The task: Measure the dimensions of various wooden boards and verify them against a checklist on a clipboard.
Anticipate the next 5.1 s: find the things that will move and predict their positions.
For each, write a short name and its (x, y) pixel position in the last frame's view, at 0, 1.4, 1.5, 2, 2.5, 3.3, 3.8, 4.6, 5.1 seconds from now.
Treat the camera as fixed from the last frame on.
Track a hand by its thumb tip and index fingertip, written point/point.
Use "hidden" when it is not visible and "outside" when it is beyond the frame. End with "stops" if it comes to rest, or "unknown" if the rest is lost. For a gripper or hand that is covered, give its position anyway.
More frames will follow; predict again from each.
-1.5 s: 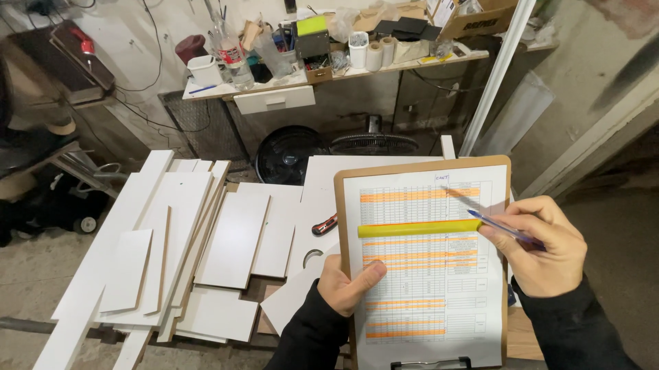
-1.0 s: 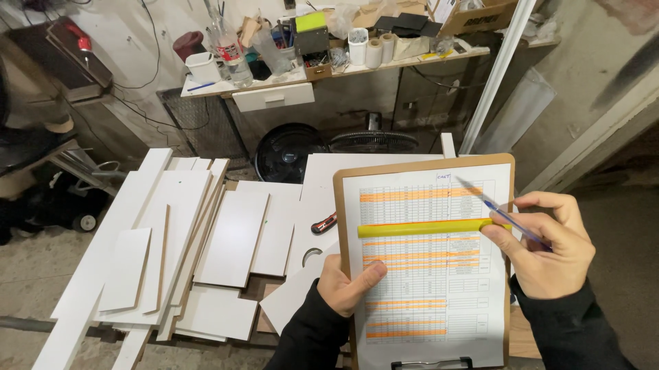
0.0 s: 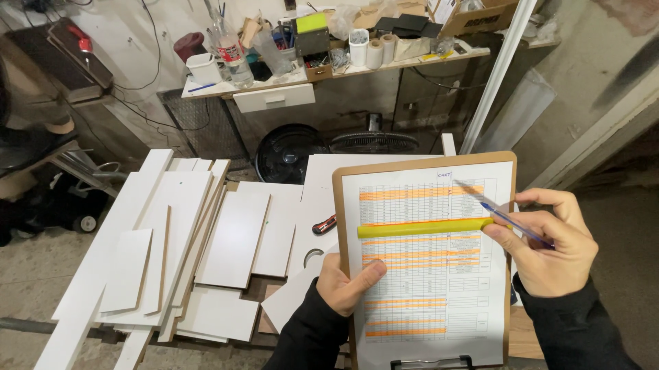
left hand: (382, 267)/(388, 253) (380, 262)/(385, 245) stops

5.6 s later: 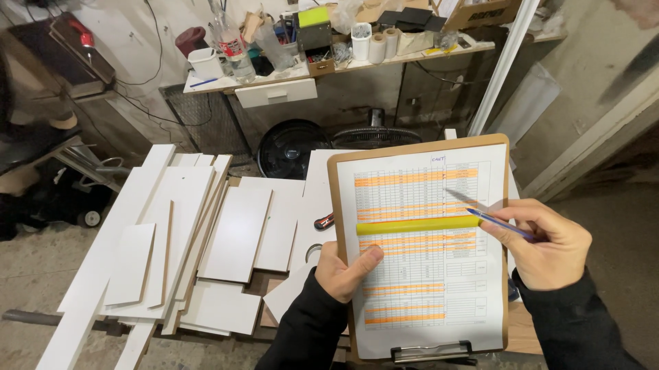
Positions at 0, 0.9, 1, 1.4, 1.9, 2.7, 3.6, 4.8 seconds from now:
wooden clipboard with checklist: (421, 250) (441, 272) (443, 274) (464, 254) (486, 249) (472, 260) (374, 244) (371, 255)
yellow ruler strip: (419, 224) (439, 249) (440, 250) (460, 230) (474, 219) (465, 236) (382, 229) (382, 243)
blue ballpoint pen: (502, 224) (490, 241) (495, 243) (526, 220) (559, 206) (548, 226) (453, 227) (454, 251)
left hand: (379, 254)/(384, 240) (410, 265)/(411, 262) (412, 267)/(413, 264) (424, 254)/(425, 247) (436, 253)/(436, 238) (424, 264)/(427, 250) (330, 241)/(343, 235) (329, 248)/(340, 241)
right hand: (489, 227)/(495, 215) (484, 250)/(487, 243) (489, 251)/(491, 244) (522, 231)/(523, 220) (548, 215)/(554, 205) (542, 232)/(544, 221) (444, 234)/(449, 226) (444, 256)/(450, 248)

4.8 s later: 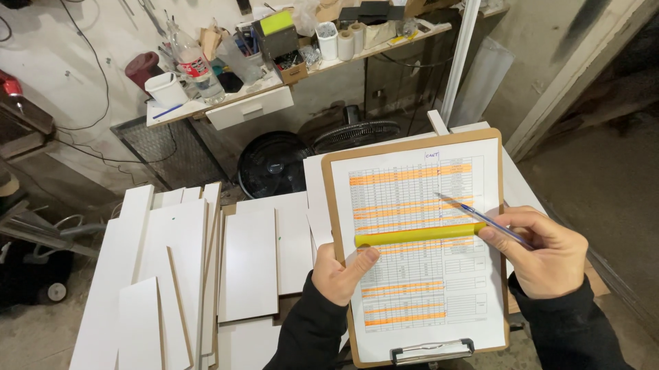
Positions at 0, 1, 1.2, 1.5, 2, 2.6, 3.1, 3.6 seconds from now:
yellow ruler strip: (420, 234) (427, 220) (425, 218) (425, 218) (423, 221) (419, 226) stops
blue ballpoint pen: (496, 226) (509, 220) (509, 217) (506, 216) (505, 214) (502, 217) stops
left hand: (376, 253)/(379, 243) (374, 307)/(385, 276) (374, 310)/(384, 278) (374, 310)/(384, 278) (371, 308)/(381, 278) stops
right hand: (488, 233)/(491, 224) (499, 228)/(505, 212) (499, 228)/(503, 216) (501, 227)/(506, 212) (500, 226)/(504, 210) (496, 230)/(499, 214) (495, 231)/(498, 216) (495, 233)/(497, 219)

